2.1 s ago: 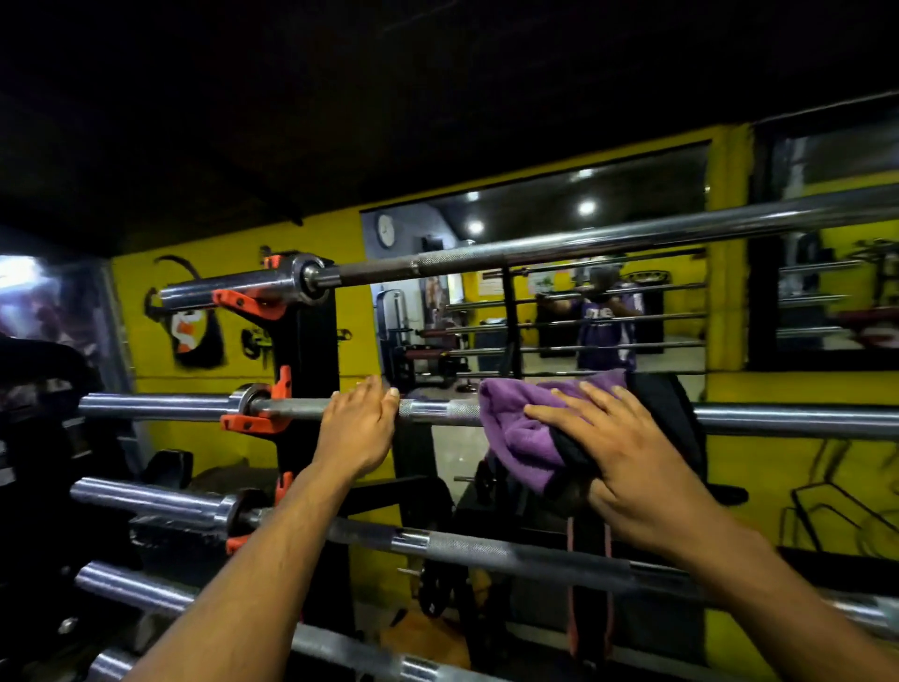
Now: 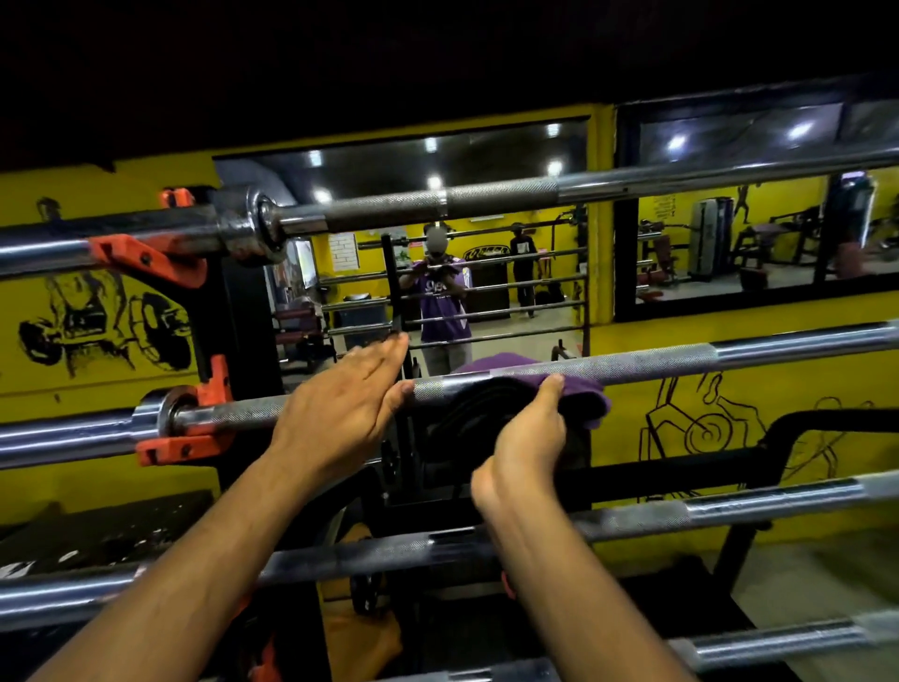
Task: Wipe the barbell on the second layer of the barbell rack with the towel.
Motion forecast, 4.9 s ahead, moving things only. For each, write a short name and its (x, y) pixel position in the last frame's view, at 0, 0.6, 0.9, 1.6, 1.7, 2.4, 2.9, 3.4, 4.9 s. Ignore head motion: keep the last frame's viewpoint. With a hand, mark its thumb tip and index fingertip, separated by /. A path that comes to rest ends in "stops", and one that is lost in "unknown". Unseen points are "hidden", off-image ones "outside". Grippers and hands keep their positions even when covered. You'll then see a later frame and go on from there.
purple and black towel: (506, 408) (507, 462) (459, 312) (438, 381) (425, 381) (458, 376) (312, 402) (382, 387) (296, 432)
left hand: (406, 381)/(399, 335) (393, 407)/(381, 348) (283, 393)/(282, 338) (160, 401)/(178, 360) (153, 400)/(171, 362) (142, 405)/(169, 365) (143, 404)/(167, 364) (141, 405)/(170, 365) (165, 392)/(174, 368)
right hand: (565, 375)/(535, 381) (556, 397)/(524, 429) (415, 373)/(425, 303) (399, 429)/(401, 372) (363, 408)/(373, 362) (407, 383)/(429, 361) (285, 463)/(264, 405) (293, 399)/(326, 375) (326, 400)/(292, 424)

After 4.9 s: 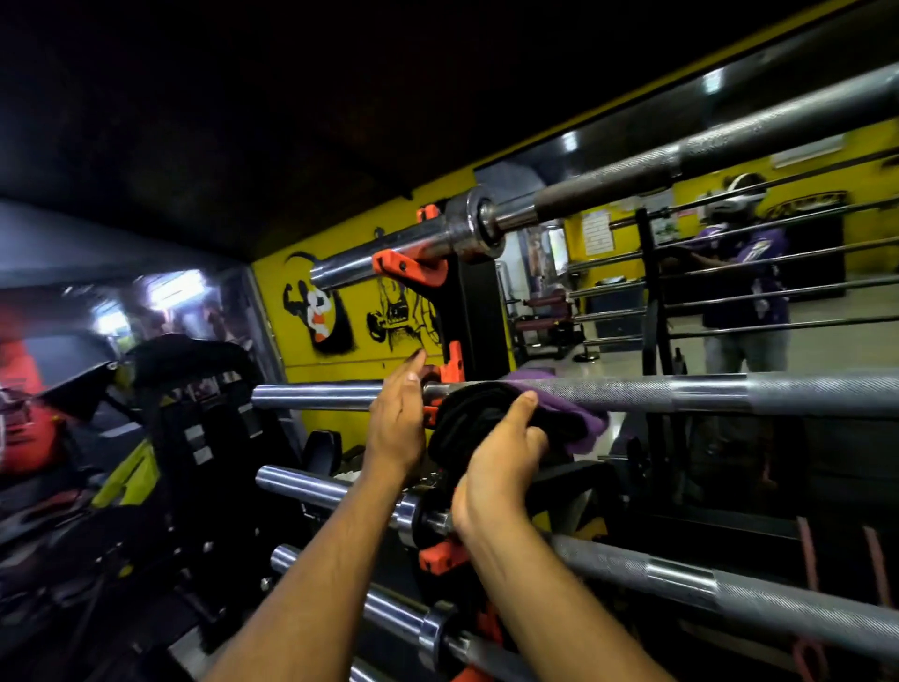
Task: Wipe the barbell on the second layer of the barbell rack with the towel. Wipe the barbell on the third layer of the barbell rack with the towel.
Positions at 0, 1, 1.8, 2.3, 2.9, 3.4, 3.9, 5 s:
purple and black towel: (506, 418) (476, 432) (488, 438) (561, 650) hidden hidden hidden hidden
left hand: (413, 371)/(424, 352) (411, 376)/(423, 356) (412, 371)/(423, 353) (448, 499)/(426, 444) unknown
right hand: (534, 391)/(502, 410) (515, 390)/(492, 416) (528, 387)/(498, 411) (571, 641)/(559, 602) unknown

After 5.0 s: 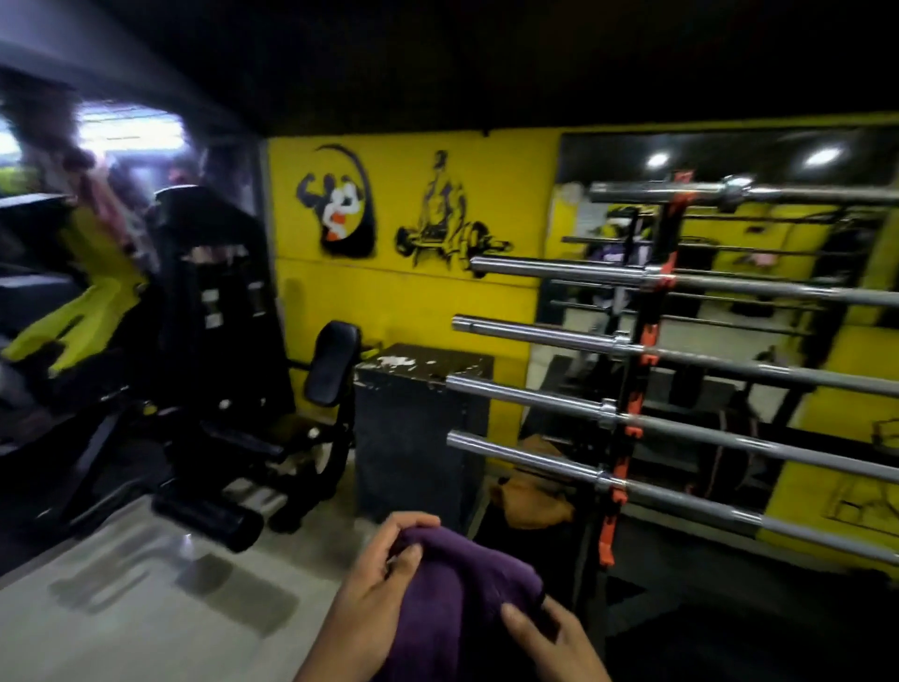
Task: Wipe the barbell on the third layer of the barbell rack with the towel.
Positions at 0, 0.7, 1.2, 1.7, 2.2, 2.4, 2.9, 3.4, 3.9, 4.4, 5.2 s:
purple and black towel: (457, 607) (595, 415) (646, 298) (643, 269) (648, 280) (667, 280) (695, 279) (660, 272) (666, 257) (670, 264) (648, 219)
left hand: (424, 543)/(441, 522) (507, 346)/(517, 325) (531, 293)/(544, 268) (592, 268)/(608, 246) (592, 270)/(609, 249) (594, 269)/(609, 247) (595, 269)/(610, 249) (593, 274)/(607, 252) (579, 284)/(603, 263) (570, 279)/(601, 265) (569, 275)/(594, 259)
right hand: (490, 655)/(489, 591) (639, 362)/(627, 367) (681, 246)/(672, 248) (645, 252)/(647, 251) (632, 255)/(653, 253) (651, 259)/(662, 254) (685, 279)/(675, 273) (638, 255)/(653, 253) (636, 251)/(641, 240) (631, 261)/(638, 250) (647, 210)/(660, 202)

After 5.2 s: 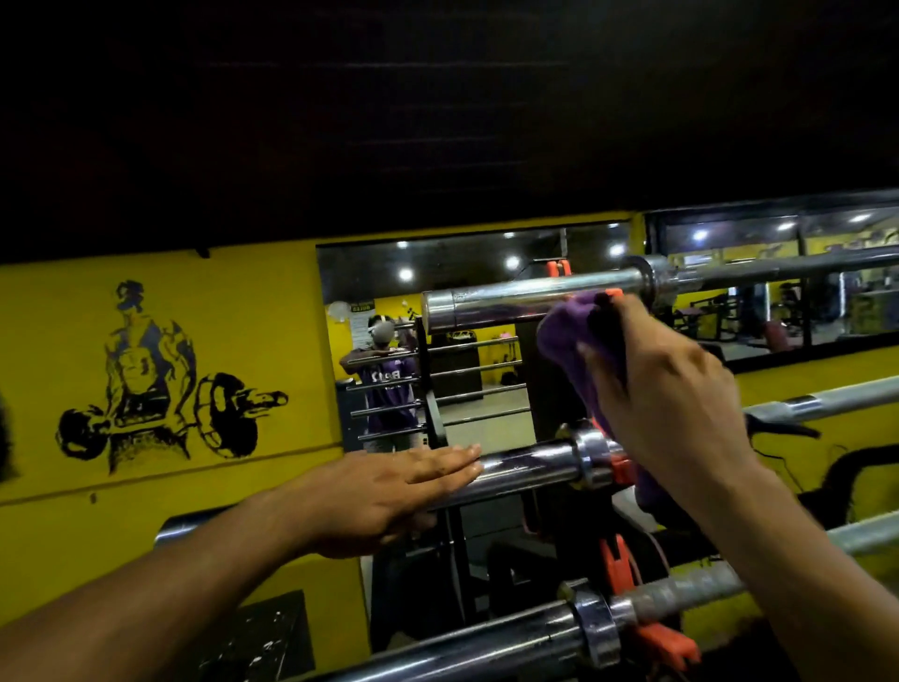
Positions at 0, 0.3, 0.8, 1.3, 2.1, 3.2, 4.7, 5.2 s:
purple and black towel: (597, 359) (560, 437) (536, 469) (526, 462) (489, 482) (531, 528) (391, 472) (429, 498)
left hand: (435, 511)/(481, 459) (402, 512)/(457, 470) (401, 516)/(452, 463) (373, 521)/(420, 465) (380, 520)/(421, 461) (381, 519)/(423, 462) (275, 532)/(312, 465) (274, 534)/(318, 476)
right hand: (593, 340)/(608, 316) (516, 420)/(530, 401) (530, 472)/(522, 437) (513, 438)/(521, 427) (506, 471)/(485, 443) (548, 509)/(575, 498) (372, 474)/(395, 440) unknown

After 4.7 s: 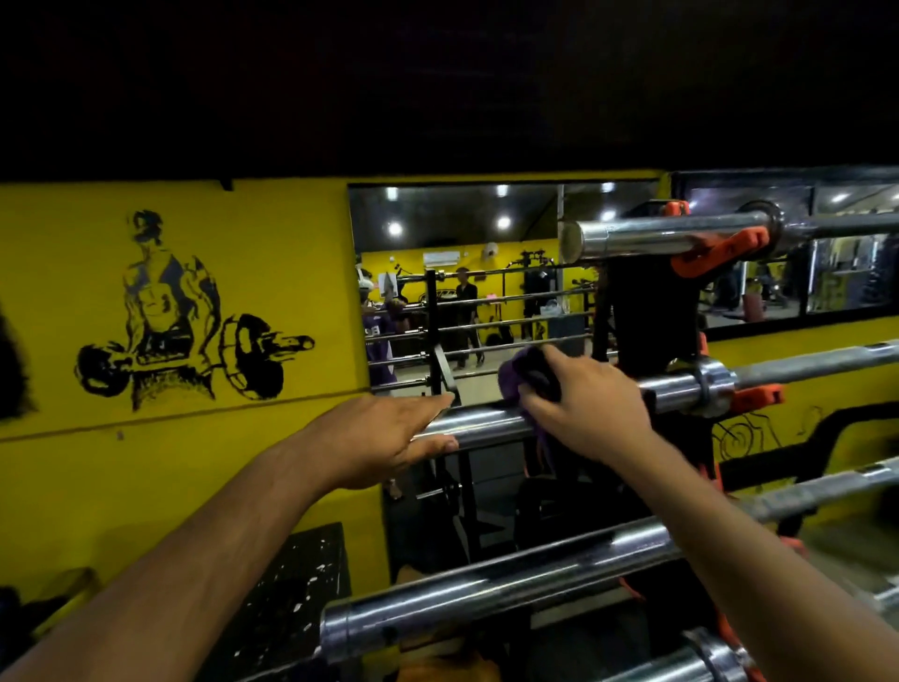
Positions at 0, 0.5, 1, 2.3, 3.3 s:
purple and black towel: (541, 394) (567, 420) (588, 442) (556, 435) (392, 396)
left hand: (455, 440)/(458, 386) (451, 442)/(463, 397) (449, 445)/(459, 420) (529, 354)/(559, 348) (576, 394)/(582, 418)

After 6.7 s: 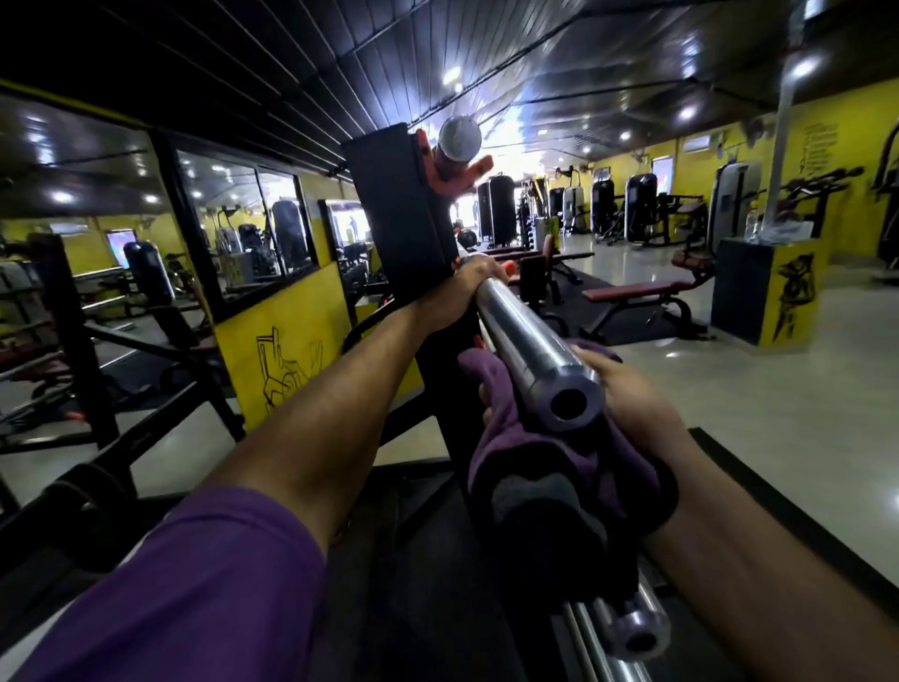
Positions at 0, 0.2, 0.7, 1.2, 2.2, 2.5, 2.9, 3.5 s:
purple and black towel: hidden hidden hidden (551, 489) (760, 437) (832, 416) outside outside
left hand: (493, 281)/(506, 295) (489, 278)/(507, 290) (493, 274)/(504, 294) (493, 268)/(506, 294) (703, 404)/(714, 389) (802, 401)/(788, 384) (885, 411)/(876, 393) (891, 401)/(886, 393)

